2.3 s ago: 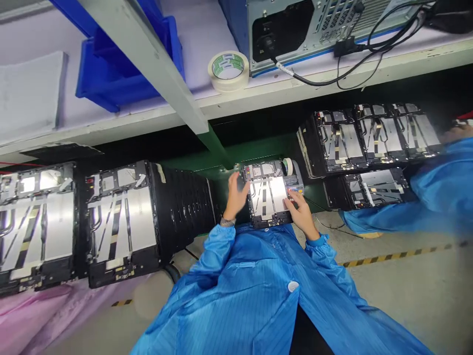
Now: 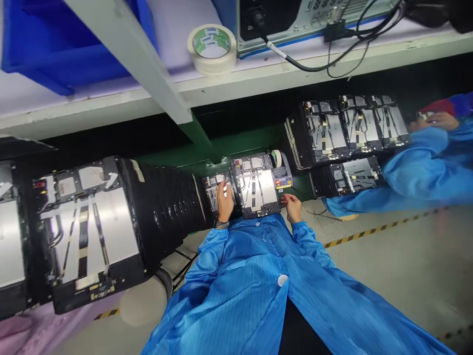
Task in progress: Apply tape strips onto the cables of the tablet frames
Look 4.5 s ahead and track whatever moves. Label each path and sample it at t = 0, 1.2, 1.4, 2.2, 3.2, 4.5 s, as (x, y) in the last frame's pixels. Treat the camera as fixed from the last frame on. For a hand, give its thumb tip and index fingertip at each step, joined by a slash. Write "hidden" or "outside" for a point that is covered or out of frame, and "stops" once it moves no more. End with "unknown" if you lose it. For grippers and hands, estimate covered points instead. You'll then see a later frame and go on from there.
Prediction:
small white tape strip: hidden (289, 197) (290, 174) hidden hidden hidden
small white tape strip: hidden (299, 194) (302, 168) (269, 134) (256, 145) (272, 146)
left hand: (230, 187)/(227, 180) (253, 170)/(245, 158) (274, 166)/(263, 149) (265, 165)/(257, 154) stops
right hand: (285, 193)/(285, 196) (290, 195)/(297, 196) (293, 180)/(301, 174) (272, 160)/(273, 137) (269, 165)/(259, 148) (265, 169)/(271, 150)

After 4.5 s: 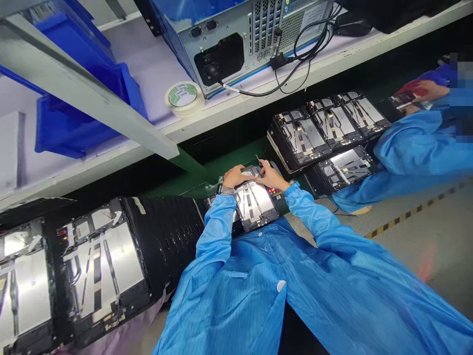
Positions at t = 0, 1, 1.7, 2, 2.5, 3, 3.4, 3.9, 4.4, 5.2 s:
black and silver tablet frame: (253, 200) (253, 200) (253, 200) (253, 200) (253, 200) (253, 200) (253, 200) (253, 200) (253, 197) (235, 203)
small white tape strip: (257, 158) (221, 172) (220, 174) (222, 173) (232, 187) (233, 188) (232, 193) (231, 187) hidden hidden
left hand: (255, 177)/(246, 170) (231, 187)/(225, 181) (232, 187)/(225, 181) (232, 187)/(225, 181) (231, 188)/(222, 179) (232, 187)/(232, 182) (231, 187)/(233, 183) (231, 186)/(233, 183) (232, 184)/(229, 178) (218, 219)/(214, 209)
right hand: (255, 179)/(258, 161) (236, 182)/(224, 173) (237, 182)/(224, 175) (237, 184)/(226, 175) (238, 190)/(233, 187) (241, 184)/(235, 186) (241, 190)/(236, 193) (242, 189)/(234, 187) (266, 185)/(263, 179) (249, 215)/(246, 198)

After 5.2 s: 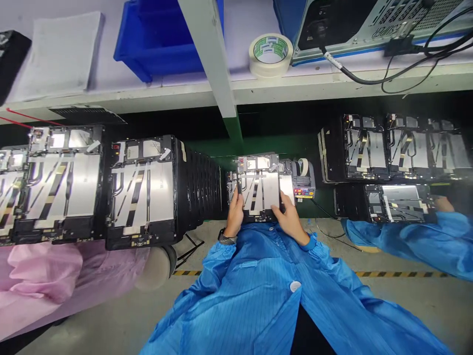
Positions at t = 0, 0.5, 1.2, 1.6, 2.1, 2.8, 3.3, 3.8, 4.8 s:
black and silver tablet frame: (260, 187) (240, 212) (236, 195) (236, 191) (243, 184) stops
small white tape strip: hidden hidden hidden hidden hidden hidden (299, 201) (315, 189) hidden
small white tape strip: hidden hidden hidden hidden hidden hidden (306, 201) (329, 183) (285, 145)
left hand: (241, 195)/(239, 185) (224, 220)/(225, 213) (232, 216)/(231, 206) (231, 207)/(231, 205) (244, 211)/(245, 208) (263, 172)/(264, 167) (287, 175)/(284, 164) (285, 170)/(282, 160) (284, 170)/(281, 161)
right hand: (273, 204)/(276, 187) (254, 232)/(257, 211) (260, 238)/(255, 233) (263, 234)/(259, 230) (308, 201)/(310, 205) (300, 202)/(303, 204) (297, 200)/(305, 204) (313, 192)/(326, 186) (289, 168)/(289, 146)

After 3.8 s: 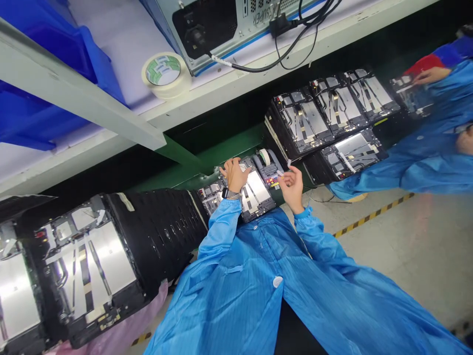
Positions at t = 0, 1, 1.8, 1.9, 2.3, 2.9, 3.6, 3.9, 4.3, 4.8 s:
small white tape strip: (288, 164) (236, 146) (238, 147) (237, 148) (234, 149) (233, 150) (243, 137) (254, 147) (255, 149) (222, 166)
left hand: (248, 168)/(241, 160) (247, 168)/(242, 160) (247, 168)/(241, 161) (247, 168)/(241, 161) (247, 168)/(241, 161) (247, 168)/(241, 161) (248, 168)/(242, 162) (247, 168)/(241, 161) (251, 168)/(239, 161) (220, 181)/(215, 177)
right hand: (278, 178)/(288, 167) (250, 165)/(239, 145) (254, 167)/(239, 150) (254, 166)/(239, 151) (253, 165)/(236, 151) (248, 170)/(236, 152) (248, 163)/(245, 140) (251, 165)/(253, 148) (250, 164)/(254, 150) (235, 181)/(225, 169)

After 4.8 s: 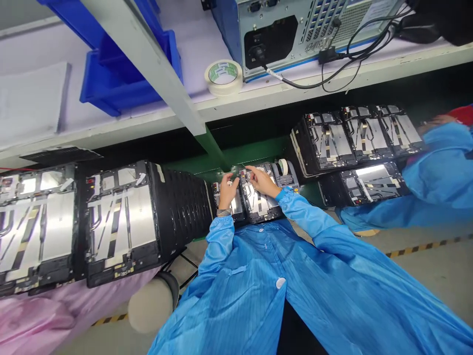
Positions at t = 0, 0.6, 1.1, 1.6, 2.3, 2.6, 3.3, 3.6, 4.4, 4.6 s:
small white tape strip: (243, 165) (234, 160) (243, 158) (244, 181) (244, 180) (243, 178) (244, 180) (243, 180) (245, 180) hidden
left hand: (237, 178)/(233, 173) (243, 178)/(241, 176) (244, 179)/(240, 176) (243, 179)/(238, 173) (244, 179)/(236, 171) (244, 180)/(238, 170) (243, 180)/(245, 176) (243, 180)/(245, 176) (244, 176)/(244, 175) (246, 178)/(242, 171)
right hand: (251, 181)/(245, 167) (248, 175)/(236, 161) (248, 175)/(243, 162) (248, 186)/(245, 181) (249, 182)/(246, 180) (249, 179)/(246, 179) (252, 177)/(247, 177) (255, 180)/(247, 179) (255, 186)/(247, 182) (265, 179)/(258, 175)

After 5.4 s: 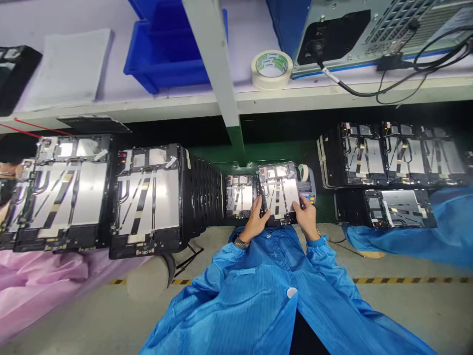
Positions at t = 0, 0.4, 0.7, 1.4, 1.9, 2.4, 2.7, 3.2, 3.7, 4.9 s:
black and silver tablet frame: (280, 193) (242, 196) (235, 199) (240, 195) (249, 190) stops
small white tape strip: hidden hidden hidden hidden hidden hidden hidden (300, 206) (295, 194) hidden
small white tape strip: hidden hidden hidden hidden hidden hidden hidden (308, 206) (304, 184) (292, 152)
left hand: (271, 211)/(264, 196) (231, 218)/(233, 209) (236, 215)/(238, 215) (239, 213)/(236, 218) (235, 216)/(232, 218) (239, 215)/(238, 216) (259, 220)/(259, 216) (270, 226)/(267, 218) (269, 187)/(270, 183) (287, 178)/(280, 170)
right hand: (293, 201)/(295, 194) (259, 200)/(266, 194) (248, 202)/(254, 195) (283, 204)/(280, 203) (313, 205)/(312, 205) (302, 204)/(304, 206) (304, 206)/(307, 209) (300, 202)/(308, 208) (299, 195)/(306, 189) (291, 176)/(294, 153)

